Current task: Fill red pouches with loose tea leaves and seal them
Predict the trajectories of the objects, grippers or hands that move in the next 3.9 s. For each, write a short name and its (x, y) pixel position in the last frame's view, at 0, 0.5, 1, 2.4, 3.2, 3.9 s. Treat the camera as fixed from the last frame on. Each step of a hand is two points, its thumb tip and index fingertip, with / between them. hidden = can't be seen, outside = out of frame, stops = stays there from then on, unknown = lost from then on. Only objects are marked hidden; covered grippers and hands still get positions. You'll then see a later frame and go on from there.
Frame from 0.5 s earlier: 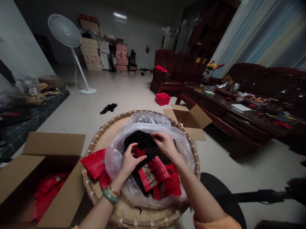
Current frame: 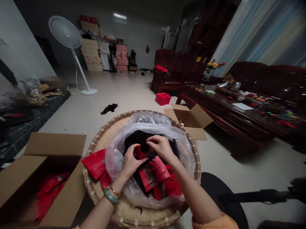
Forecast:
red tea pouch: (140, 153) (137, 154) (138, 154) (144, 165) (147, 162) (143, 162)
left hand: (147, 157)/(139, 146) (145, 156)/(138, 146) (145, 158)/(139, 145) (145, 151)/(147, 155) (149, 169)/(152, 157) (147, 165)/(147, 150)
right hand: (148, 141)/(146, 140) (145, 152)/(144, 154) (145, 157)/(143, 156) (146, 151)/(147, 153) (154, 162)/(149, 161) (156, 145)/(153, 144)

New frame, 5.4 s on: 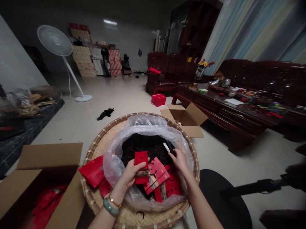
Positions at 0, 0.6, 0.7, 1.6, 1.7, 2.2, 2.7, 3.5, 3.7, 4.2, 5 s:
red tea pouch: (141, 167) (140, 171) (140, 172) (142, 176) (142, 176) (140, 175) (139, 172) (139, 172) (138, 169) (140, 167) (141, 171)
black handheld heat sealer: (170, 150) (154, 151) (152, 151) (148, 158) (148, 158) (145, 156) (144, 154) (144, 155) (144, 153) (155, 151) (161, 152)
left hand: (147, 163)/(148, 159) (147, 167)/(149, 164) (148, 168)/(149, 164) (143, 158)/(146, 156) (143, 157)/(146, 157) (142, 153)/(144, 155) (141, 151)/(143, 154) (140, 151)/(143, 153) (140, 151)/(144, 154) (145, 157)/(147, 157) (143, 154)/(142, 158)
right hand: (170, 152)/(171, 152) (157, 155)/(154, 148) (157, 155)/(153, 149) (150, 163)/(148, 161) (149, 162)/(147, 162) (147, 159)/(147, 161) (146, 157)/(145, 158) (145, 156)/(146, 158) (146, 155)/(147, 158) (155, 150)/(154, 158) (144, 156)/(145, 159)

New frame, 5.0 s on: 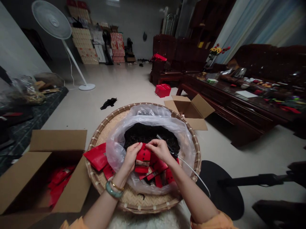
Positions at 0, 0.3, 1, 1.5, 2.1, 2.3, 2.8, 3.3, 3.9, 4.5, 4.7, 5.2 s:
red tea pouch: (142, 159) (146, 158) (40, 173) hidden hidden hidden hidden hidden hidden hidden hidden hidden
red tea pouch: hidden hidden (146, 161) (148, 155) (149, 154) (145, 149) (145, 151) (145, 150) (133, 142) (134, 143) (135, 142) (137, 141)
handful of dark tea leaves: hidden hidden hidden hidden hidden hidden hidden hidden hidden (147, 139) (149, 132) (142, 133)
left hand: (144, 144)/(144, 147) (146, 148)/(149, 145) (107, 140)/(123, 128) (146, 150)/(149, 148) (147, 150)/(149, 147) (141, 145)/(144, 146) (136, 142)/(141, 143) (141, 153)/(144, 140) (139, 145)/(130, 136) (138, 146)/(131, 137) (139, 145)/(133, 136) (141, 145)/(135, 135)
right hand: (146, 145)/(146, 148) (150, 141)/(149, 144) (155, 165)/(152, 154) (156, 148)/(155, 137) (155, 148)/(155, 152) (154, 148)/(154, 149) (153, 149)/(144, 151) unknown

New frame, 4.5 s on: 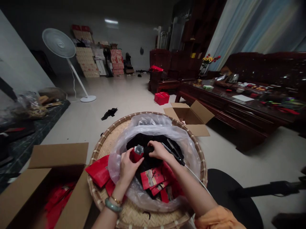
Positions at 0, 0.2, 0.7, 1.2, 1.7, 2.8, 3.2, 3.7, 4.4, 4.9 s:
red tea pouch: (137, 154) (138, 153) (140, 152) (139, 152) (142, 152) (140, 151) (140, 151) (145, 154) (144, 168) (144, 168)
handful of dark tea leaves: (150, 149) (151, 142) (145, 144) hidden hidden hidden hidden hidden hidden hidden
left hand: (141, 157)/(133, 148) (142, 156)/(135, 147) (144, 156)/(138, 145) (145, 154)/(137, 145) (146, 151)/(140, 143) (143, 151)/(141, 147) (138, 145)/(140, 142) (145, 149)/(145, 146) (146, 152)/(145, 152) (145, 152)/(145, 153)
right hand: (151, 155)/(147, 147) (151, 147)/(147, 141) (146, 149)/(139, 141) (144, 149)/(138, 147) (144, 149)/(141, 146) (145, 149)/(143, 145) (145, 148)/(140, 144) (148, 147)/(145, 143) (146, 155)/(147, 157) (147, 155)/(145, 153)

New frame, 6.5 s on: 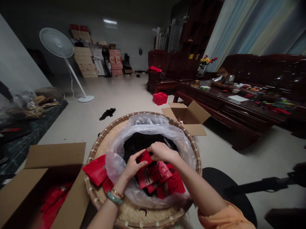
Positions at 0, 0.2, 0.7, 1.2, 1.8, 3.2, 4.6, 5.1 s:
red tea pouch: (145, 158) (145, 160) (141, 159) (139, 160) (140, 162) (139, 161) (139, 168) (138, 169)
black handheld heat sealer: (170, 145) (170, 145) (170, 145) (170, 145) (170, 145) (160, 147) (142, 151) (141, 153)
left hand: (148, 162)/(147, 149) (149, 163)/(148, 150) (147, 163)/(144, 149) (138, 161)/(141, 151) (136, 155)/(144, 150) (144, 157)/(144, 153) (137, 148)/(143, 150) (136, 149)/(142, 151)
right hand: (151, 157)/(148, 157) (152, 158)/(149, 158) (154, 146)/(152, 147) (146, 145)/(143, 144) (144, 148)/(143, 145) (159, 151)/(158, 142) (145, 155)/(141, 150) (144, 156)/(141, 151)

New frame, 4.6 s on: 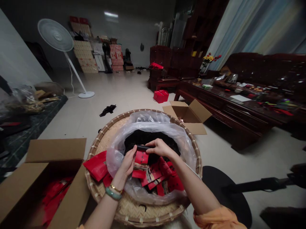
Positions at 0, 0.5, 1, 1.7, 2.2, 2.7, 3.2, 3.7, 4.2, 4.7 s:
red tea pouch: (140, 165) (139, 166) (138, 166) (138, 167) (138, 166) (137, 166) (144, 169) (150, 158) (39, 183) hidden
black handheld heat sealer: (145, 148) (144, 150) (143, 150) (143, 151) (145, 149) (157, 146) (172, 154) stops
left hand: (138, 146)/(144, 147) (138, 147)/(143, 148) (137, 147)/(141, 151) (137, 147)/(140, 151) (141, 149)/(144, 152) (142, 154)/(144, 153) (146, 152)/(145, 156) (138, 148)/(146, 150) unknown
right hand: (147, 152)/(142, 147) (145, 154)/(142, 148) (145, 154)/(142, 149) (145, 155)/(142, 149) (146, 154)/(143, 148) (157, 150)/(154, 144) (147, 153)/(147, 154) (156, 145)/(155, 150) (128, 134)/(126, 129) (156, 150)/(153, 148)

